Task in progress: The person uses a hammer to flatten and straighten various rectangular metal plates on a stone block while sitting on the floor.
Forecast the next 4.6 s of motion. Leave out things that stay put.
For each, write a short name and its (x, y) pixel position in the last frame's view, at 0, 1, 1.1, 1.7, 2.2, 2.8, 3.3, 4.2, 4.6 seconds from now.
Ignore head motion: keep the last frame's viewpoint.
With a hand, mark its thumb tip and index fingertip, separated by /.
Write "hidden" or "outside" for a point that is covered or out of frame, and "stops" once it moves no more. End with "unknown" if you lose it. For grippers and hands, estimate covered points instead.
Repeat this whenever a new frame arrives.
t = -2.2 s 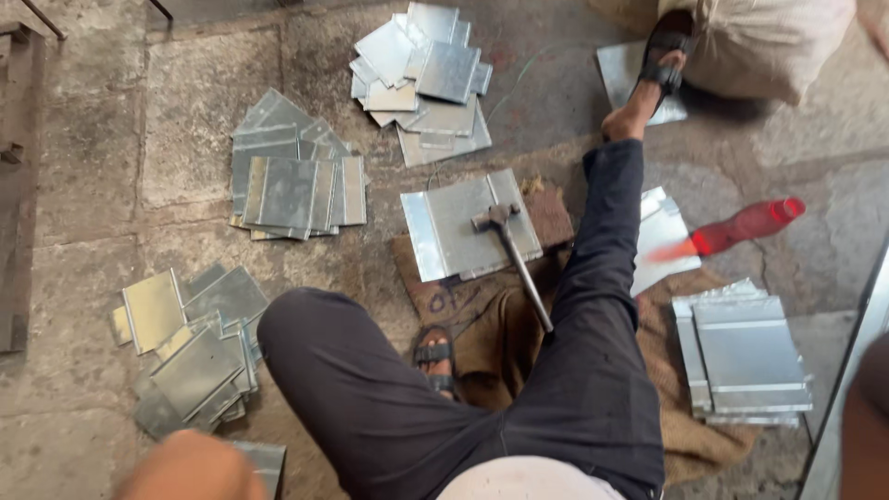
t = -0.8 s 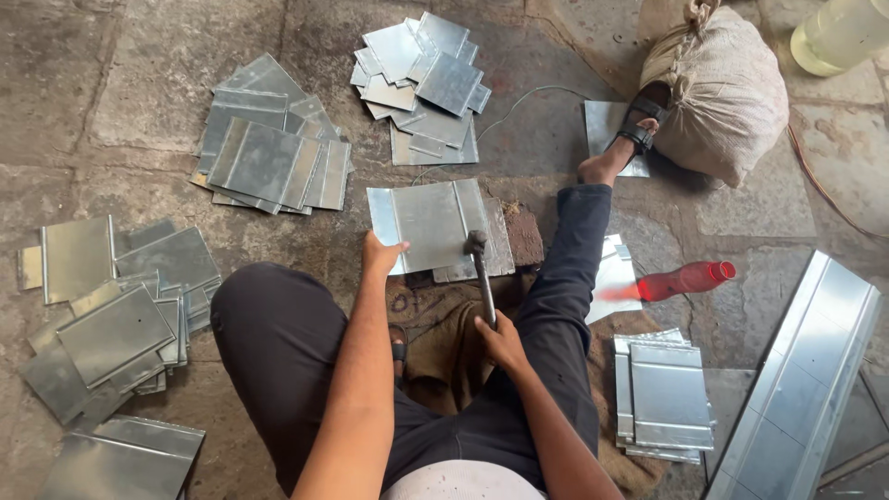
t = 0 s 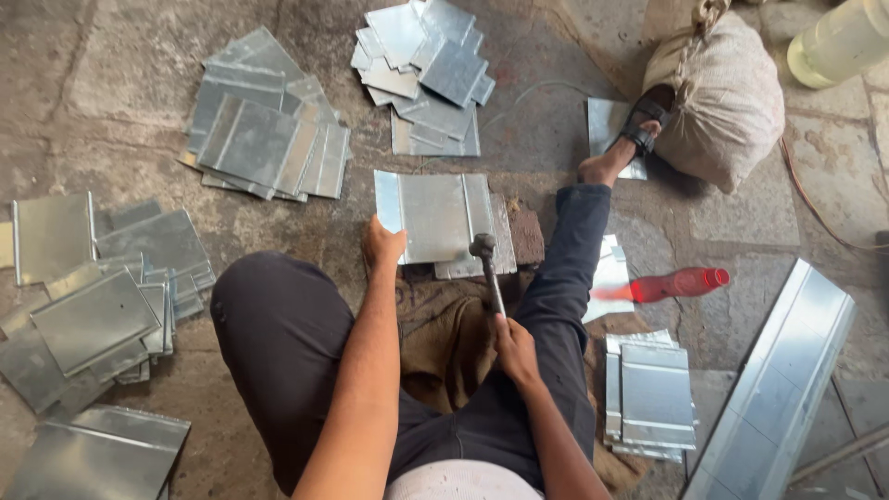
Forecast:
ball-peen hammer: (492, 282) (726, 312) (701, 356) (694, 282) (532, 232) (503, 246) (536, 263) (500, 246) (692, 278)
right hand: (498, 310)/(494, 332) (616, 322)/(586, 307) (609, 337)/(582, 310) (620, 323)/(591, 295) (535, 281)/(520, 298) (513, 288)/(503, 306) (524, 291)/(509, 303) (512, 277)/(509, 294) (608, 300)/(583, 279)

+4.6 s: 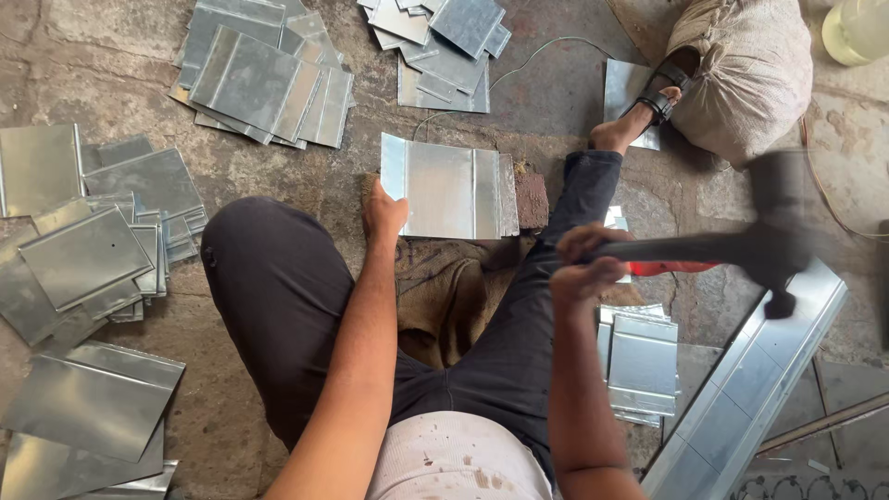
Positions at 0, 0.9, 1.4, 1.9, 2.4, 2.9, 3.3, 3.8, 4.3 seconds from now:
ball-peen hammer: (702, 250) (495, 208) (630, 232) (703, 181) (532, 166) (495, 199) (736, 128) (516, 167) (494, 191)
right hand: (610, 269)/(586, 247) (506, 236)/(502, 255) (570, 248)/(549, 245) (637, 242)/(602, 237) (541, 218)/(528, 237) (509, 229)/(503, 236) (668, 204)/(625, 196) (529, 211)/(518, 234) (513, 208)/(511, 226)

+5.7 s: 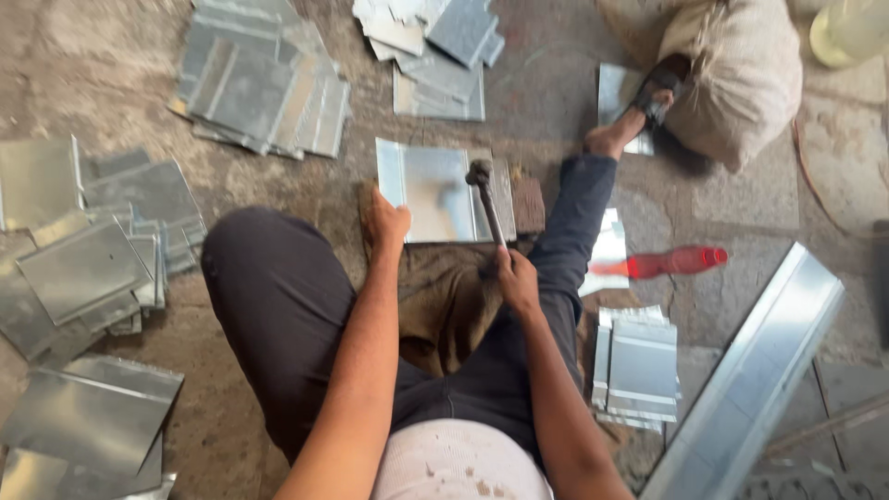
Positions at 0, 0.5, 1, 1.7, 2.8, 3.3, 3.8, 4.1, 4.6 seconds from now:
ball-peen hammer: (490, 212) (583, 229) (648, 203) (725, 247) (492, 229) (482, 251) (584, 236) (549, 267) (548, 258)
right hand: (501, 244)/(499, 257) (552, 268)/(534, 264) (597, 264)/(570, 262) (648, 303)/(608, 282) (502, 262)/(494, 282) (489, 279)/(480, 294) (582, 289)/(549, 286) (532, 296)/(514, 291) (541, 304)/(520, 308)

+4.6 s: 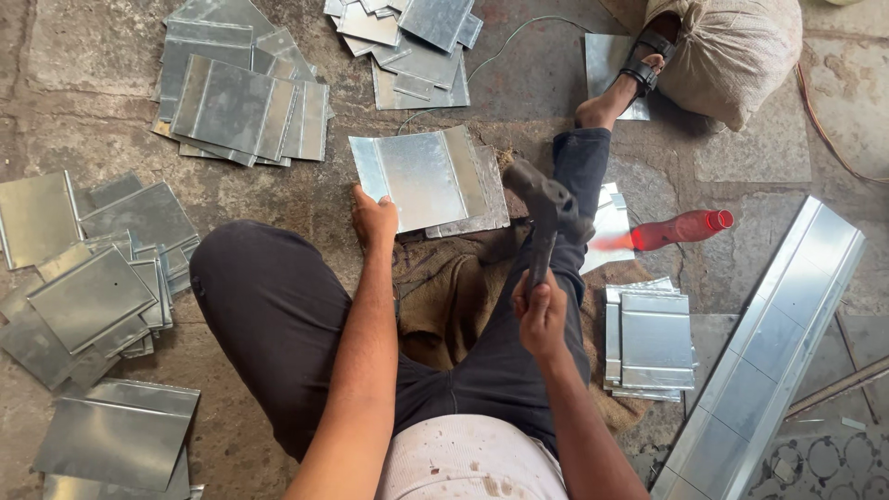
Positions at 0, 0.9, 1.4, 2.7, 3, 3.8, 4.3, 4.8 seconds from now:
ball-peen hammer: (543, 242) (493, 182) (516, 199) (522, 224) (522, 224) (520, 223) (491, 238) (571, 209)
rectangular metal plate with seams: (418, 179) (423, 180) (422, 181) (448, 194) (440, 194) (426, 175) (430, 178) (434, 180)
left hand: (384, 200)/(356, 187) (389, 198)/(361, 183) (388, 198)/(362, 183) (406, 220)/(381, 187) (415, 235)/(383, 237) (412, 199)/(357, 175) (416, 202)/(359, 171) (423, 206)/(359, 175)
right hand: (540, 289)/(520, 294) (504, 226)/(496, 244) (525, 236)/(512, 253) (534, 241)/(511, 262) (531, 242)/(511, 262) (516, 250)/(512, 267) (485, 274)/(489, 284) (574, 267)/(545, 270)

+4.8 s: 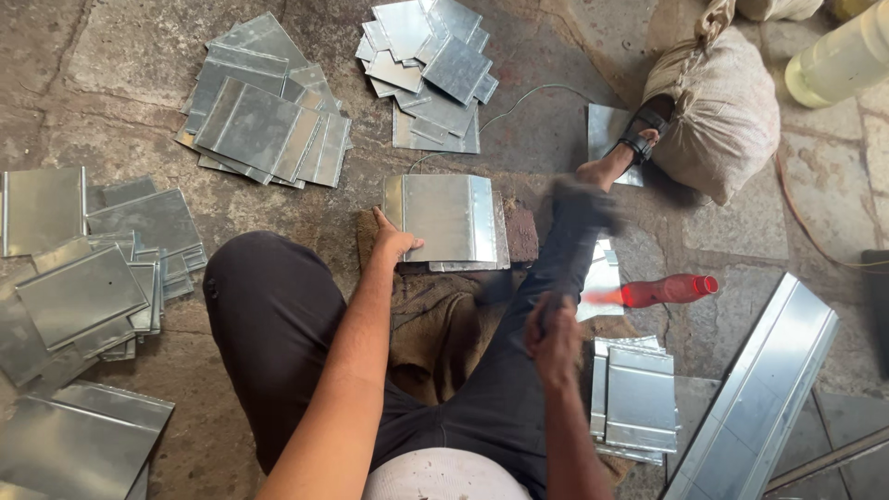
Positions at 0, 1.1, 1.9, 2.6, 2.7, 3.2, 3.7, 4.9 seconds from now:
ball-peen hammer: (569, 257) (493, 270) (744, 409) (692, 314) (586, 286) (709, 293) (613, 218) (514, 231)
rectangular metal plate with seams: (439, 218) (436, 216) (442, 220) (439, 225) (440, 226) (440, 231) (441, 235) (440, 241)
left hand: (425, 241)/(367, 205) (428, 241)/(385, 188) (407, 200)/(381, 217) (409, 209)/(375, 218) (408, 208)/(375, 217) (412, 213)/(374, 215) (414, 215)/(379, 219) (416, 225)/(376, 224)
right hand: (569, 312)/(541, 313) (505, 299)/(496, 313) (658, 390)/(620, 343) (607, 318)/(583, 291) (554, 308)/(532, 293) (618, 320)/(593, 294) (592, 281)/(564, 297) (520, 276)/(510, 292)

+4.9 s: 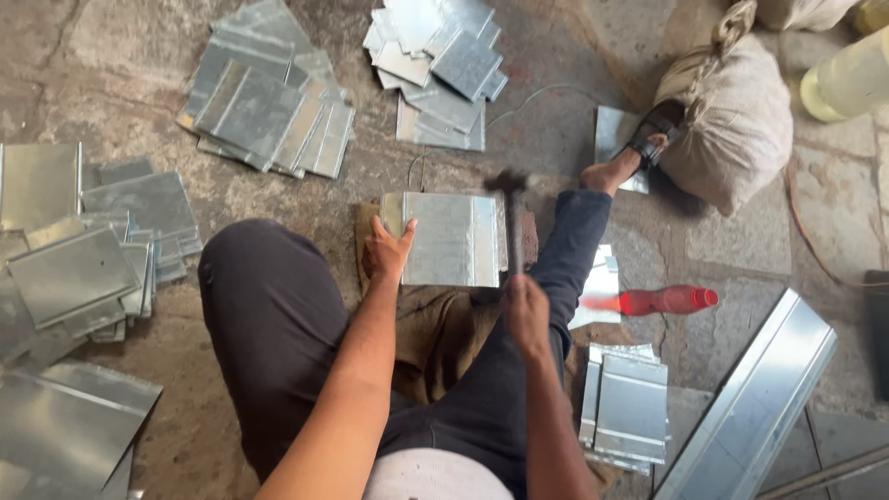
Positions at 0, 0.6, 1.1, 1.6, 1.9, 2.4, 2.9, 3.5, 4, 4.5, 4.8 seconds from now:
ball-peen hammer: (514, 233) (517, 242) (504, 253) (564, 235) (534, 210) (530, 243) (501, 239) (494, 270) (520, 270) (529, 286) (526, 285)
rectangular metal plate with seams: (439, 239) (441, 248) (438, 251) (437, 252) (438, 249) (439, 230) (439, 213) (439, 203) (437, 197) (421, 217) (446, 240)
left hand: (416, 221)/(376, 218) (418, 226)/(376, 220) (413, 232)/(373, 230) (412, 231)/(378, 236) (416, 228)/(376, 230) (412, 209)/(378, 219) (414, 192)/(380, 203) (413, 179)/(379, 192) (405, 178)/(370, 194) (416, 252)/(394, 261) (440, 282)/(417, 289)
right hand: (517, 279)/(506, 295) (523, 278)/(515, 297) (512, 277)/(508, 290) (542, 274)/(522, 277) (529, 264)/(514, 282) (522, 276)/(510, 291) (506, 276)/(502, 293) (508, 298)/(507, 313) (523, 304)/(515, 326) (530, 302)/(514, 319) (523, 306)/(509, 322)

